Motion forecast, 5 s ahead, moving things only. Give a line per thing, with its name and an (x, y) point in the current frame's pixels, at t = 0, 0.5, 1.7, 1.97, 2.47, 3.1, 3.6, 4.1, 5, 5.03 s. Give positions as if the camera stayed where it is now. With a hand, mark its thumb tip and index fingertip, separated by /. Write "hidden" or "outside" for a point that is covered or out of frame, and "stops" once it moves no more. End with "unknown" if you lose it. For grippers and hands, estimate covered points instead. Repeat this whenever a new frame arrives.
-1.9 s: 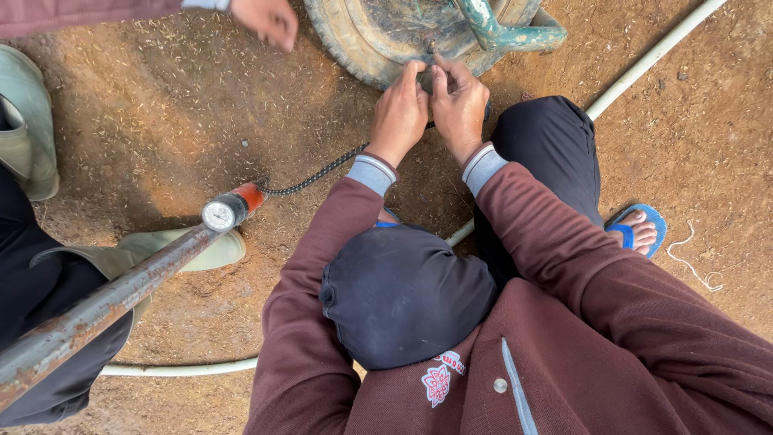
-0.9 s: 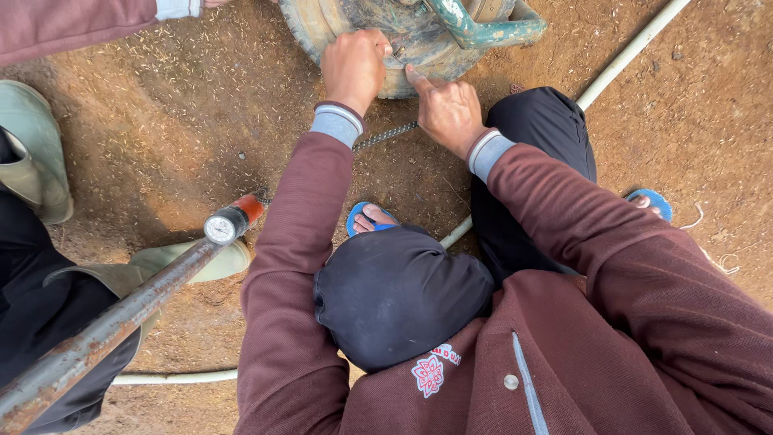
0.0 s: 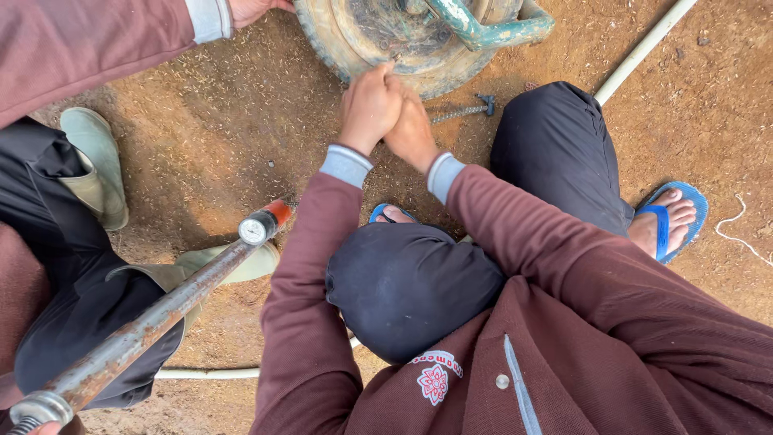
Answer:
muddy wheelbarrow wheel: (408, 19) (409, 20) (409, 23) (404, 24) (404, 27) (405, 20) (411, 8) (414, 16) outside outside
left hand: (390, 76)/(390, 71) (398, 95)/(381, 82) (399, 45)/(390, 40) (400, 62)/(375, 62) (390, 68)/(383, 58) (423, 65)/(399, 55) (407, 68)/(399, 56) (416, 45)/(406, 47) stops
right hand: (382, 110)/(377, 102) (395, 69)/(401, 58) (415, 88)/(411, 82) (422, 97)/(420, 85) (429, 104)/(421, 88) (423, 114)/(416, 114) (387, 54)/(371, 28) unknown

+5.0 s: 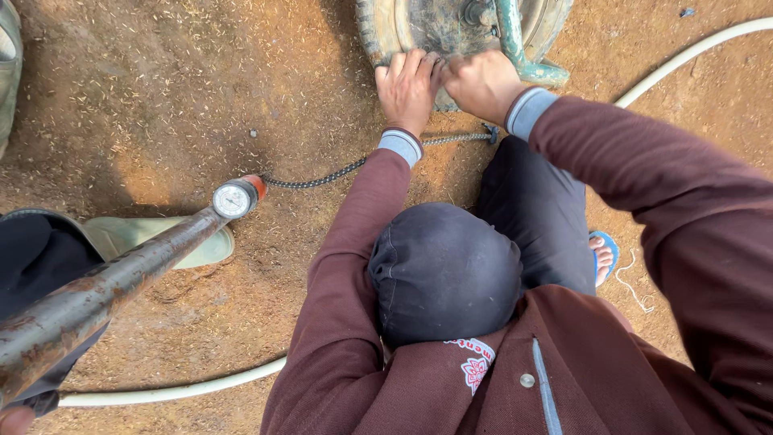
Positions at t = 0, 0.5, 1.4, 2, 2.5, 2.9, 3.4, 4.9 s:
white garden hose: (655, 77) (655, 77) (723, 231) (633, 264) (638, 271) outside outside hidden
muddy wheelbarrow wheel: (459, 22) (457, 6) (419, 9) (431, 6) outside outside hidden (422, 53)
left hand: (442, 63)/(432, 56) (431, 71)/(435, 57) (417, 84)/(415, 76) outside (390, 8)/outside (388, 70)/(383, 66) unknown
right hand: (450, 77)/(448, 67) (447, 89)/(452, 79) (669, 261)/(669, 258) (643, 162)/(641, 162) (563, 277)/(557, 281) outside (616, 232)/(617, 226) (450, 109)/(445, 77)

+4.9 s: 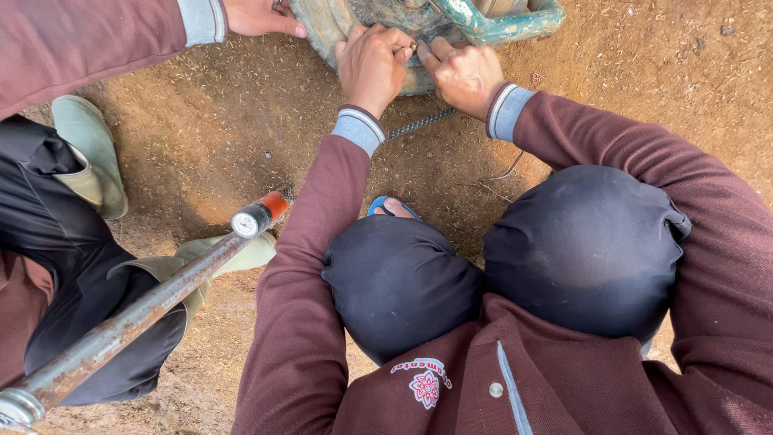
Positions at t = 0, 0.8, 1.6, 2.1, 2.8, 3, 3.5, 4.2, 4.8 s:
left hand: (408, 50)/(408, 48) (417, 49)/(422, 43) (430, 33)/(419, 41) (428, 36)/(416, 43) (428, 34)/(416, 44) (426, 37)/(414, 50) (432, 76)/(437, 74) (420, 64)/(415, 70) (412, 36)/(400, 37)
right hand: (439, 74)/(424, 42) (444, 76)/(440, 59) (446, 80)/(441, 77) (448, 89)/(440, 85) (451, 99)/(461, 101) (454, 106)/(460, 111) (450, 100)/(457, 98) (464, 80)/(445, 58) (468, 82)/(453, 51)

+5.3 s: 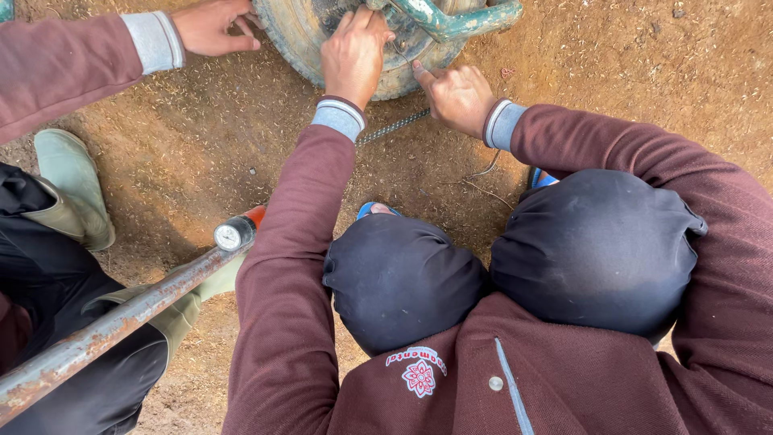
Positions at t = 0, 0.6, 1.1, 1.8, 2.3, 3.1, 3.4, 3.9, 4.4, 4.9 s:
muddy wheelbarrow wheel: (365, 19) (367, 19) (366, 25) (373, 18) (373, 19) (375, 30) (384, 40) (386, 47) (379, 23) (378, 17)
left hand: (391, 37)/(378, 30) (420, 54)/(404, 57) (413, 88)/(383, 75) (377, 63)/(387, 62) (380, 71)/(392, 54) (393, 50)/(386, 62) (394, 52)/(386, 66) (392, 54)/(384, 68) (381, 41)/(378, 52) (390, 48)/(394, 33)
right hand: (435, 94)/(417, 60) (417, 107)/(412, 105) (425, 77)/(420, 51) (438, 86)/(424, 76) (432, 100)/(438, 83) (423, 85)/(414, 32) (424, 86)/(407, 37) (428, 85)/(405, 41) (427, 94)/(418, 74) (424, 87)/(406, 57)

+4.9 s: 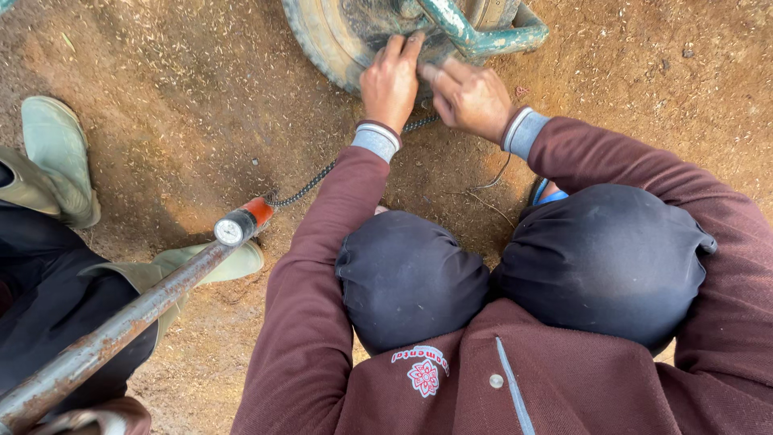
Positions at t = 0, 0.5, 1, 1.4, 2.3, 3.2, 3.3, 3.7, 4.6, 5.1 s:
muddy wheelbarrow wheel: (399, 19) (398, 32) (392, 33) (389, 30) (396, 20) (395, 28) (394, 24) (399, 9) (389, 20) (419, 54)
left hand: (407, 51)/(412, 37) (411, 68)/(403, 52) (414, 59)/(412, 51) (411, 56)/(412, 52) (421, 53)/(408, 56) (433, 53)/(426, 55) (430, 60)/(431, 52) (448, 84)/(442, 68) (399, 64)/(387, 65) (380, 61)/(367, 49)
right hand: (439, 93)/(425, 62) (439, 81)/(412, 43) (445, 70)/(433, 24) (449, 70)/(438, 48) (445, 87)/(433, 58) (397, 155)/(393, 154) (413, 155)/(408, 152) (455, 92)/(452, 63) (462, 103)/(448, 88) (516, 102)/(513, 99)

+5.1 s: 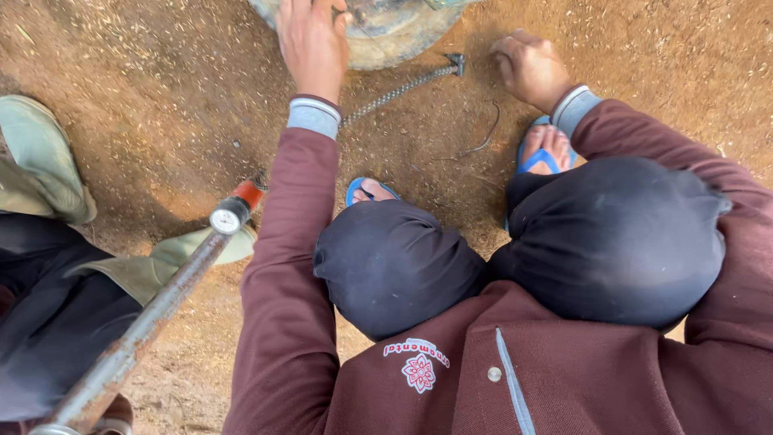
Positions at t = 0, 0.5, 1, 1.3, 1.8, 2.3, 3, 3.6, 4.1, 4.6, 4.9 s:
muddy wheelbarrow wheel: (362, 12) outside outside outside outside outside (355, 5) (355, 5) (355, 5) (369, 10) (368, 13)
right hand: (503, 51)/(500, 48) (533, 57)/(527, 45) (502, 43)/(503, 40) (483, 66)/(486, 64) (478, 74)/(480, 72) (459, 65)/(459, 64) outside (410, 18)/(413, 22) (390, 55)/(396, 36) (394, 74)/(396, 62) (397, 80)/(389, 66)

